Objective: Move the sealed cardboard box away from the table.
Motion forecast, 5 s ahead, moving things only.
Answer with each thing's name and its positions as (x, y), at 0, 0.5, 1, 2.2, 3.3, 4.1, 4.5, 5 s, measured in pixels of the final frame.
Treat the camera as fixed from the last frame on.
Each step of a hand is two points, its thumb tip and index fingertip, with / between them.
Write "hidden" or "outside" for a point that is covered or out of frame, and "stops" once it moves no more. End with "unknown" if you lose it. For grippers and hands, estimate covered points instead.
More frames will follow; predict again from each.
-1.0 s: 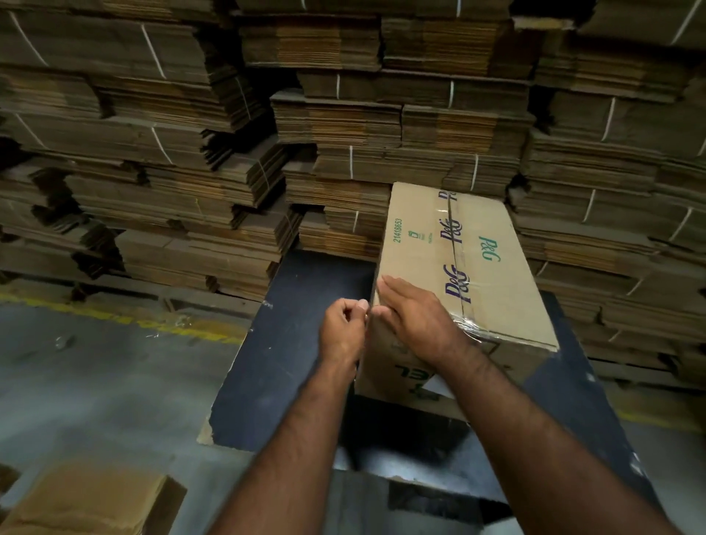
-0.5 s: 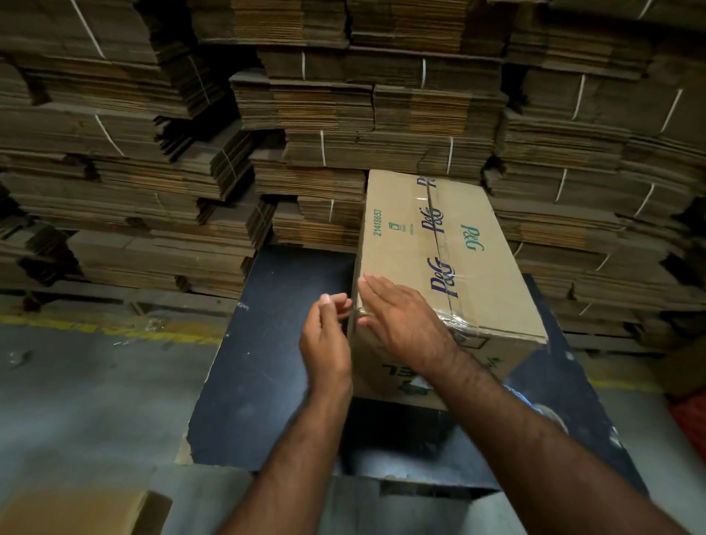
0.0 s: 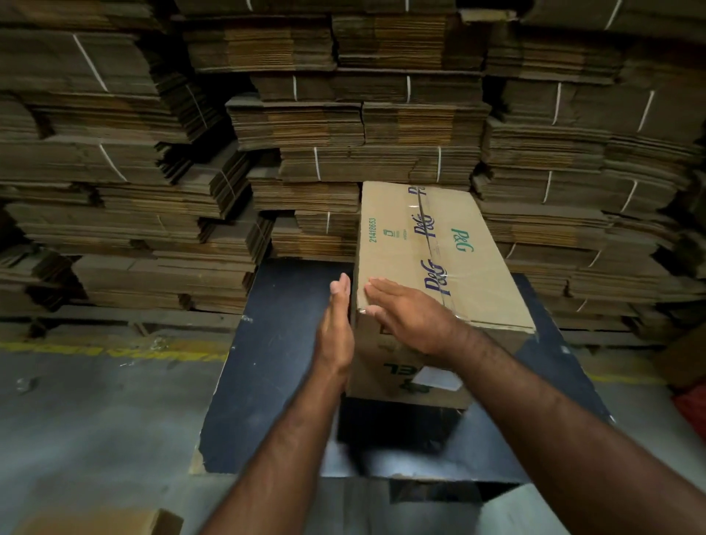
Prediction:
left hand: (338, 284)/(347, 275) (387, 304)/(382, 285) (396, 311)/(390, 286) (419, 323)/(426, 292) (445, 325)/(444, 290) (486, 328)/(472, 298) (504, 343)/(527, 316) (540, 316)/(532, 314)
right hand: (369, 309)/(370, 282) (398, 314)/(405, 285) (415, 309)/(422, 287) (439, 321)/(444, 288) (477, 333)/(476, 297) (512, 328)/(508, 297) (514, 373)/(537, 326) (465, 343)/(548, 322)

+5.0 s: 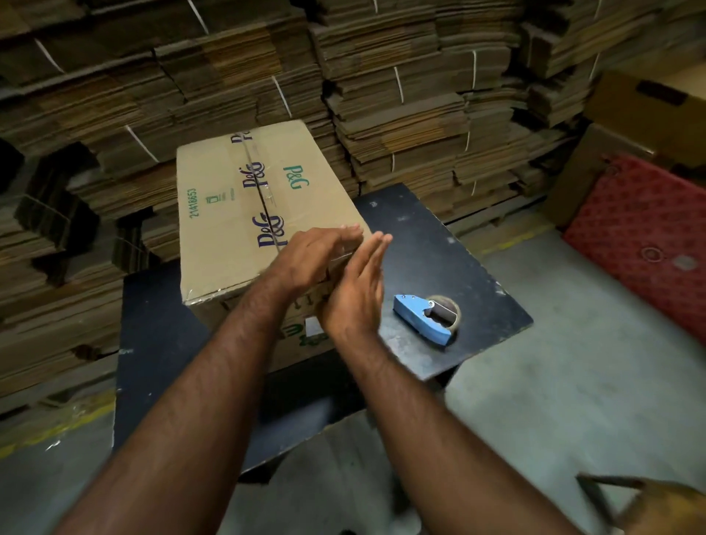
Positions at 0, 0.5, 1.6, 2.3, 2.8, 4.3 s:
sealed P&G cardboard box: (270, 237) (270, 237) (270, 237) (270, 237) (270, 237) (313, 262)
left hand: (355, 235)/(365, 231) (354, 232)/(362, 236) (353, 229)/(362, 232) (340, 221)/(357, 223) (330, 223)/(346, 218) (266, 321)/(219, 295)
right hand: (319, 286)/(382, 233) (328, 288)/(379, 243) (319, 310)/(378, 253) (348, 269)/(371, 222) (350, 245)/(363, 209) (380, 274)/(397, 237)

